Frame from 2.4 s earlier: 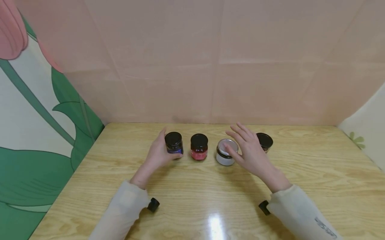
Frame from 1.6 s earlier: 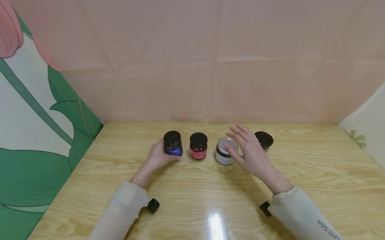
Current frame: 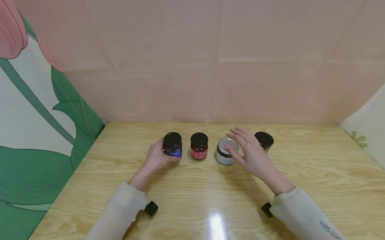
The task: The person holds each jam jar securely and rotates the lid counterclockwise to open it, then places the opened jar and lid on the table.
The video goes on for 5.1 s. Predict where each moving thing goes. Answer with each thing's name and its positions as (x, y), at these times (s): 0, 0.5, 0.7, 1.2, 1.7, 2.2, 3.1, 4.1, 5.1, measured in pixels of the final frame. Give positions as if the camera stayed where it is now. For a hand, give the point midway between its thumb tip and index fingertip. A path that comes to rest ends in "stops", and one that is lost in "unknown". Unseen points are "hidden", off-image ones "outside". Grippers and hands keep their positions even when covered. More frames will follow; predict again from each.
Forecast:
jam jar with blue label: (173, 149) (178, 154) (182, 156) (192, 162) (198, 164) (201, 164) (202, 165) stops
black lid of blue-label jar: (173, 139) (181, 145) (186, 148) (203, 153) (209, 154) (214, 154) (215, 156) stops
left hand: (182, 149) (187, 156) (191, 159) (201, 163) (207, 165) (211, 166) (211, 167) (214, 169) (214, 171)
right hand: (234, 142) (232, 146) (230, 148) (223, 153) (222, 157) (225, 158) (222, 157) (222, 160) (221, 156)

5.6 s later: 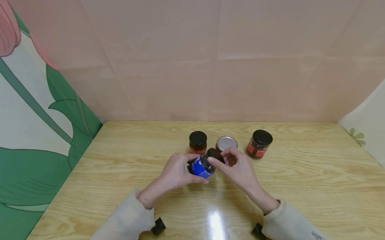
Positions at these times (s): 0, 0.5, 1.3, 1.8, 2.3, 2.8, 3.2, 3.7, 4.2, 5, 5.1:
jam jar with blue label: (202, 167) (200, 166) (189, 163) (181, 156) (177, 152) (173, 149) (172, 145) stops
black lid of blue-label jar: (215, 157) (214, 157) (209, 159) (203, 165) (196, 168) (189, 172) (182, 172) (178, 170) (176, 172) (180, 174) (180, 174)
left hand: (213, 170) (211, 169) (198, 166) (191, 160) (187, 155) (182, 152) (181, 149) (180, 148) (180, 148) (177, 142) (177, 140)
right hand: (223, 159) (220, 157) (217, 159) (210, 167) (204, 170) (197, 173) (191, 173) (186, 173) (185, 176) (186, 175) (189, 174)

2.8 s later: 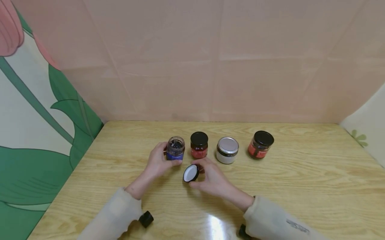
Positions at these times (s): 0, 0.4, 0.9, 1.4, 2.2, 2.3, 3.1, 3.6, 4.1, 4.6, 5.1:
black lid of blue-label jar: (191, 173) (184, 172) (180, 171) (178, 172) (185, 177) stops
left hand: (183, 153) (182, 150) (181, 148) (181, 148) (178, 142) (178, 140) (190, 136) (200, 138) (207, 140) (206, 141) (208, 146)
right hand: (198, 174) (192, 173) (187, 174) (186, 176) (188, 176) (190, 175) (208, 167) (216, 163) (221, 161) stops

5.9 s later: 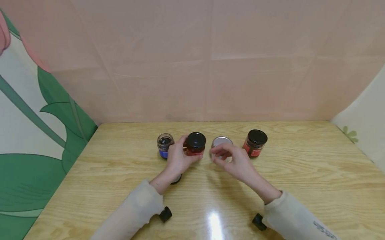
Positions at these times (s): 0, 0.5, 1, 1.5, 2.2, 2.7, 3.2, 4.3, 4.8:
jam jar with pink label: (194, 150) (195, 151) (197, 154) (197, 155) stops
black lid of pink-label jar: (196, 140) (199, 143) (205, 147) (207, 147) (210, 149) stops
left hand: (204, 147) (205, 149) (209, 155) (210, 156) stops

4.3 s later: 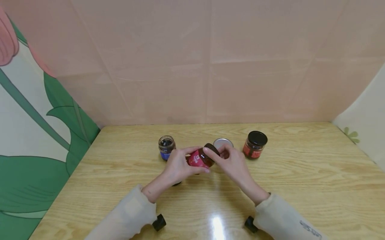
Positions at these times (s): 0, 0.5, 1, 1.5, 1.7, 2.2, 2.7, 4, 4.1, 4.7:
jam jar with pink label: (199, 159) (198, 159) (199, 159) (198, 159) (197, 158) (197, 155) (196, 152) (194, 149) stops
black lid of pink-label jar: (212, 151) (211, 151) (211, 150) (211, 150) (211, 151) (215, 149) (218, 154) (205, 170) (205, 171) (201, 174)
left hand: (213, 159) (212, 159) (212, 159) (212, 160) (211, 159) (208, 156) (206, 153) (203, 150) stops
right hand: (219, 153) (217, 151) (216, 152) (215, 151) (216, 150) (220, 150) (222, 153) (213, 172) (212, 173) (209, 176)

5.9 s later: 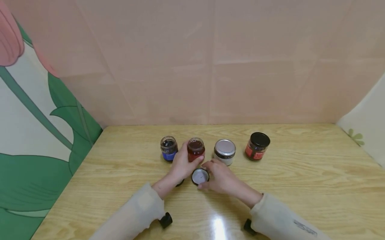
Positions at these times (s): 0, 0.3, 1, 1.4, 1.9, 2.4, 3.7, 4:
white-label jar with silver lid: (224, 152) (224, 152) (224, 152) (224, 152) (224, 152) (225, 152) (228, 154) (231, 155)
left hand: (203, 148) (205, 140) (218, 139) (226, 142) (231, 147) (230, 150) (235, 154) (239, 157)
right hand: (208, 178) (214, 173) (236, 164) (246, 162) (248, 162) (249, 163) (251, 155) (249, 154)

